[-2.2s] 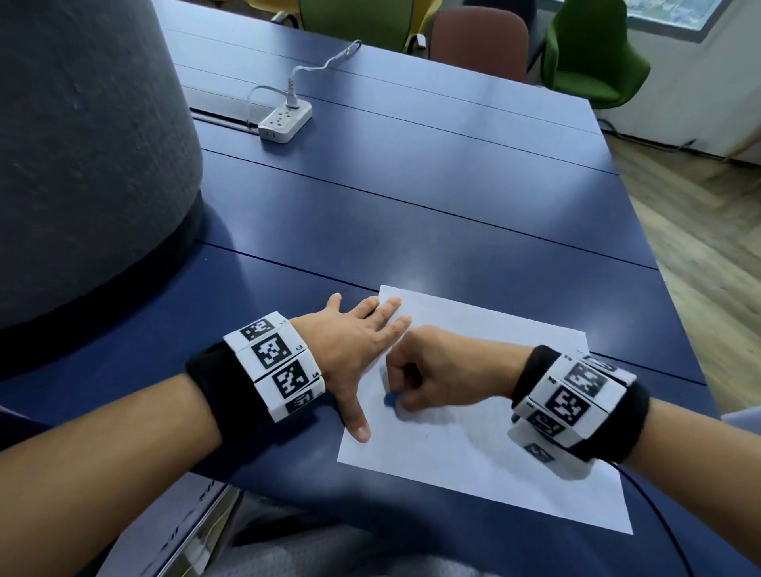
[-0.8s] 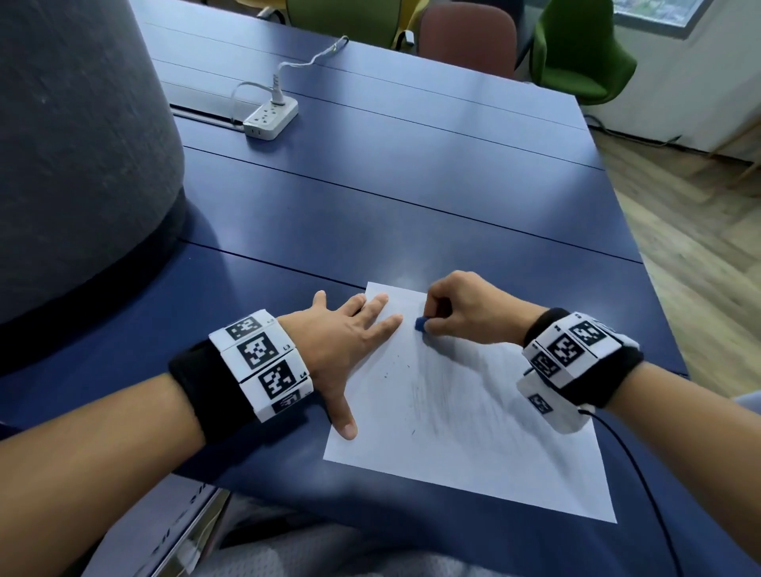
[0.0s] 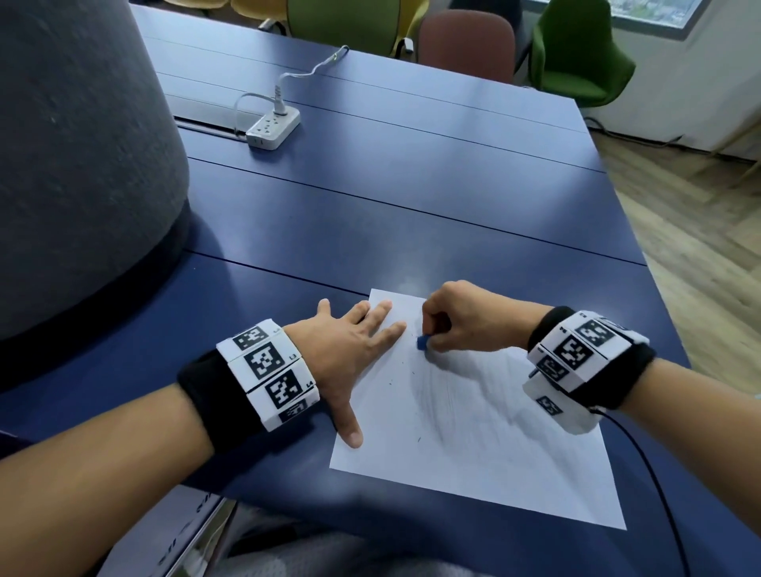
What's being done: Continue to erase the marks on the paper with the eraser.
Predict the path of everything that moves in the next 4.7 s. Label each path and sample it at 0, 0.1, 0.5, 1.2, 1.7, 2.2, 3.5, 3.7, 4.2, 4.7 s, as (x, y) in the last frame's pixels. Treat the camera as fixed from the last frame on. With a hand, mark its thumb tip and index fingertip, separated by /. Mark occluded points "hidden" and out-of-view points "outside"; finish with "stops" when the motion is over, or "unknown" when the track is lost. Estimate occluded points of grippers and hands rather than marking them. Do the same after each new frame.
small blue eraser: (422, 343) (427, 320) (427, 349) (420, 336) (426, 343) (441, 327) (424, 415) (423, 385) (425, 390) (420, 429)
right hand: (426, 341)/(436, 340) (429, 321)/(440, 322) (432, 351)/(442, 348) (424, 337)/(436, 337) (433, 343)/(443, 344) (443, 328)/(459, 330) (434, 415)/(441, 409) (429, 390)/(438, 385) (431, 394)/(440, 389) (429, 426)/(432, 423)

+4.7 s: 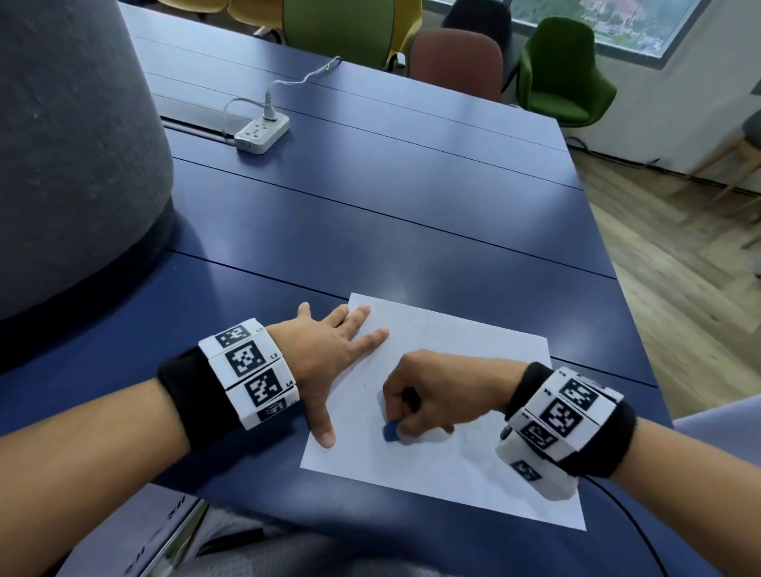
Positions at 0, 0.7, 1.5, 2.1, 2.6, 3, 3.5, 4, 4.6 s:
small blue eraser: (391, 431) (403, 405) (409, 390) (405, 391) (407, 355) (411, 350) (412, 354) (412, 415) (418, 447)
right hand: (399, 428)/(403, 425) (408, 407)/(419, 405) (412, 390)/(429, 391) (411, 387)/(423, 385) (408, 358)/(426, 357) (413, 354)/(428, 352) (416, 359)/(430, 357) (419, 411)/(428, 405) (427, 445)/(433, 438)

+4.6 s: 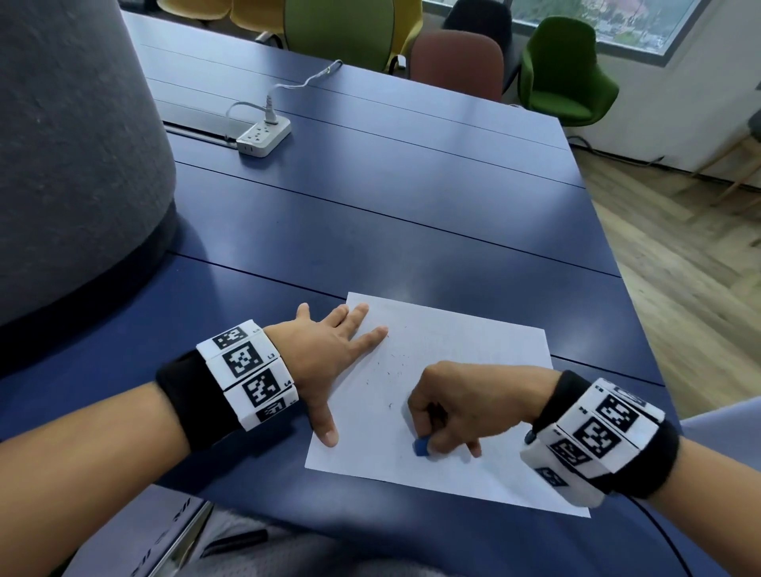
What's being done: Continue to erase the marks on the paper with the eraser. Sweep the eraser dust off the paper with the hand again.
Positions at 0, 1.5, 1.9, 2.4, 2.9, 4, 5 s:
small blue eraser: (421, 446) (418, 390) (492, 471) (485, 474) (488, 473) (487, 464) (486, 463)
left hand: (326, 443)/(383, 323) (324, 440)/(385, 321) (322, 440)/(383, 321) (410, 525)/(459, 407) (393, 458)/(392, 362) (399, 359)/(360, 302) (367, 439)/(366, 357)
right hand: (430, 445)/(436, 438) (424, 388)/(436, 387) (489, 474)/(481, 461) (480, 472)/(470, 435) (490, 468)/(499, 402) (488, 463)/(496, 403) (488, 458)/(496, 398)

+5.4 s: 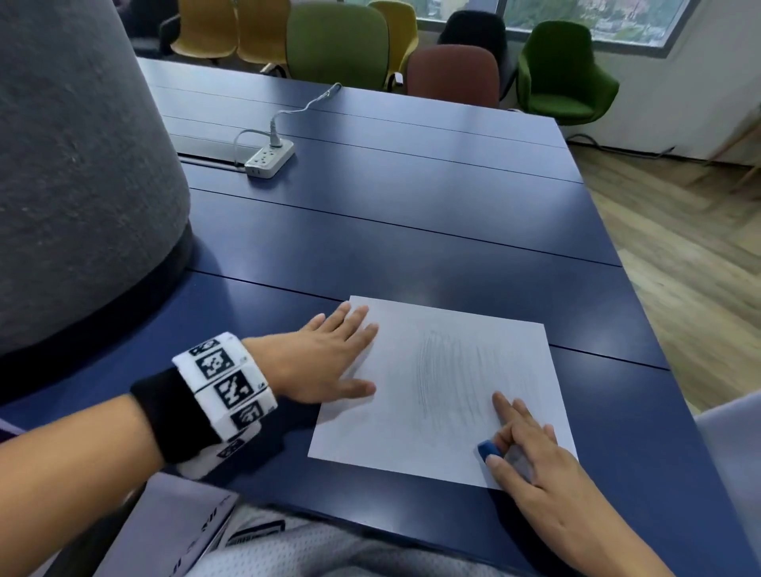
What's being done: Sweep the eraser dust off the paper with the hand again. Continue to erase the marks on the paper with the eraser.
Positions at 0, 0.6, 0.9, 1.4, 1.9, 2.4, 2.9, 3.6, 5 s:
small blue eraser: (489, 451) (482, 376) (431, 319) (428, 321) (418, 343) (425, 326) (422, 375) (421, 363) (421, 396)
left hand: (374, 385)/(372, 320) (387, 396)/(405, 308) (385, 402)/(406, 304) stops
right hand: (491, 451)/(487, 414) (479, 375)/(496, 385) (437, 318)/(441, 321) (431, 327)/(437, 326) (426, 342)/(429, 342) (428, 330)/(438, 330) (427, 374)/(435, 370) (429, 361)/(434, 358) (428, 400)/(432, 396)

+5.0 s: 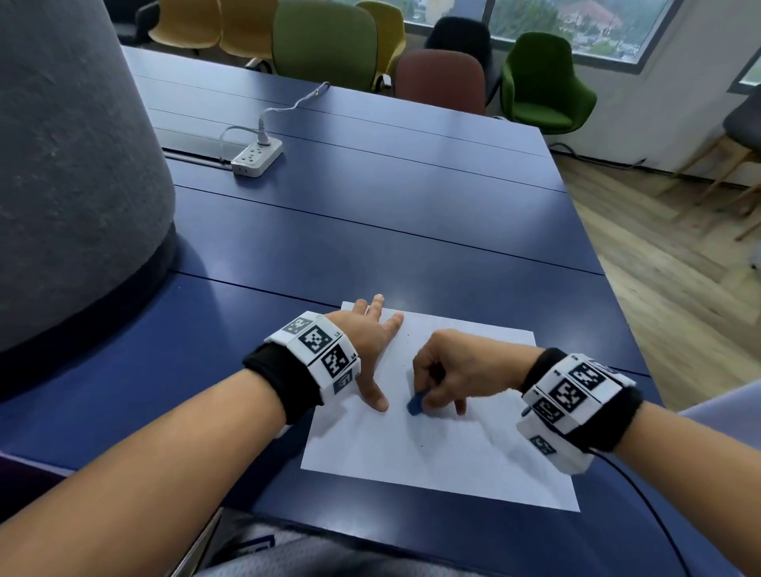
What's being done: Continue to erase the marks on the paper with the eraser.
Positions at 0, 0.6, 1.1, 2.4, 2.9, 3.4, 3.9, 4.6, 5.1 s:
small blue eraser: (416, 404) (423, 429) (428, 332) (419, 366) (420, 401) (414, 404) (421, 410) (410, 405) (421, 418)
right hand: (423, 409)/(427, 404) (431, 435)/(430, 425) (425, 333)/(426, 322) (426, 369)/(434, 366) (428, 404)/(429, 401) (422, 407)/(426, 400) (429, 412)/(434, 402) (419, 411)/(425, 405) (433, 423)/(436, 416)

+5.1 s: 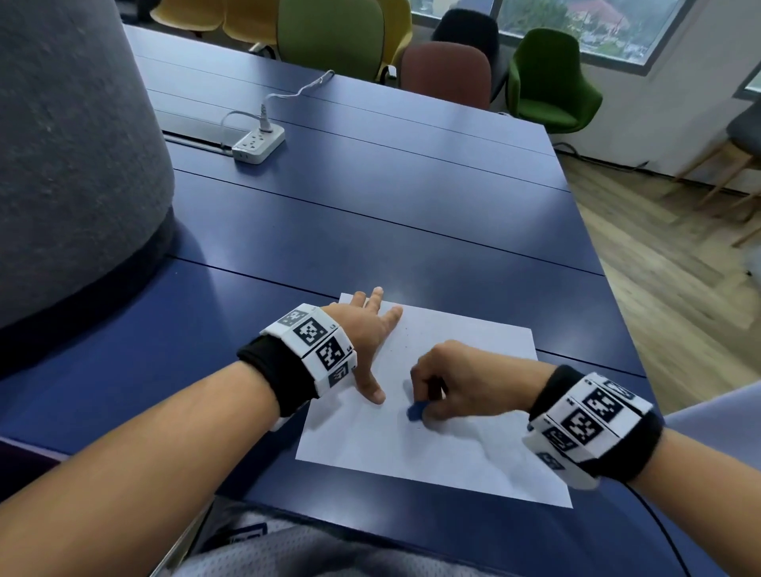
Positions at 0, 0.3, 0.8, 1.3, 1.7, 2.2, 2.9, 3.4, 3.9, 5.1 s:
small blue eraser: (416, 412) (424, 406) (427, 339) (425, 330) (425, 347) (423, 359) (424, 374) (426, 406) (423, 400) (492, 468)
right hand: (429, 416)/(432, 410) (435, 416)/(438, 408) (433, 344)/(444, 341) (428, 335)/(440, 332) (432, 355)/(441, 351) (429, 368)/(437, 361) (434, 383)/(440, 374) (434, 410)/(439, 402) (432, 409)/(437, 399) (484, 474)/(484, 432)

